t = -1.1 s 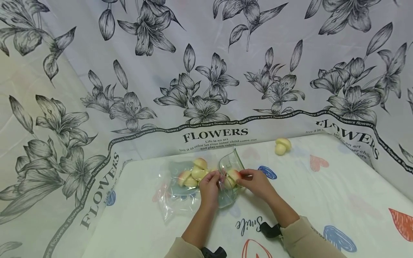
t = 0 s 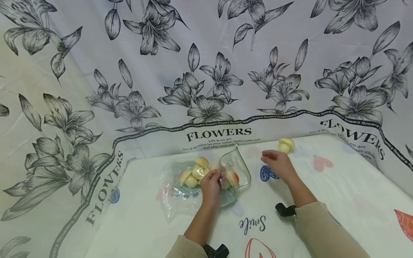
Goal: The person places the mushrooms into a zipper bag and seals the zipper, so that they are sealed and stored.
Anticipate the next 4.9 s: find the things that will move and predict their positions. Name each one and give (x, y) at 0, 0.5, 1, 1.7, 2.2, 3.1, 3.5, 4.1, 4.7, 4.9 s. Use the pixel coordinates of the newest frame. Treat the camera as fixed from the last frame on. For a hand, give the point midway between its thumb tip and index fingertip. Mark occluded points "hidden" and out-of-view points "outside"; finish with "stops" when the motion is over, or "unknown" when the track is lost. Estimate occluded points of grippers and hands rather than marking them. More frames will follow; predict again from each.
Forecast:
yellow mushroom with red cap: (286, 146) (284, 146) (280, 151) (275, 164) (270, 168) (249, 175) (244, 175) (243, 172) (239, 173) (237, 172)
right hand: (259, 155) (282, 138) (280, 146) (274, 163) (266, 169) (246, 177) (240, 177) (239, 173) stops

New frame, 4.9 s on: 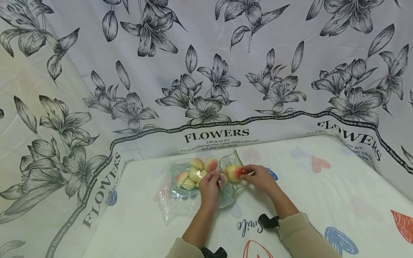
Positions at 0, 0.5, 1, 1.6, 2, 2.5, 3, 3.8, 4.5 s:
clear plastic zipper bag: (201, 186) (201, 186) (200, 186) (204, 187) (205, 187) (206, 186) stops
left hand: (216, 173) (217, 173) (217, 173) (229, 178) (235, 183) (238, 186) (235, 181) (229, 191) (232, 146)
right hand: (237, 174) (233, 176) (230, 179) (246, 162) (241, 163) (237, 171) (240, 171) stops

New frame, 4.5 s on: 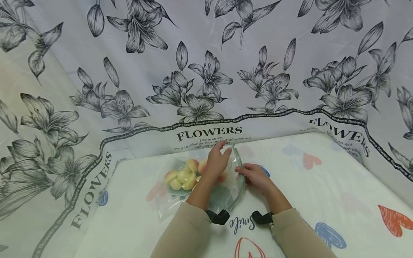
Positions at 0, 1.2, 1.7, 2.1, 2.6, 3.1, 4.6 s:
left hand: (225, 144) (236, 155) (237, 158) (228, 152) (228, 151) (227, 150) (220, 145)
right hand: (232, 171) (236, 162) (238, 163) (234, 171) (238, 180) (239, 189) (248, 216)

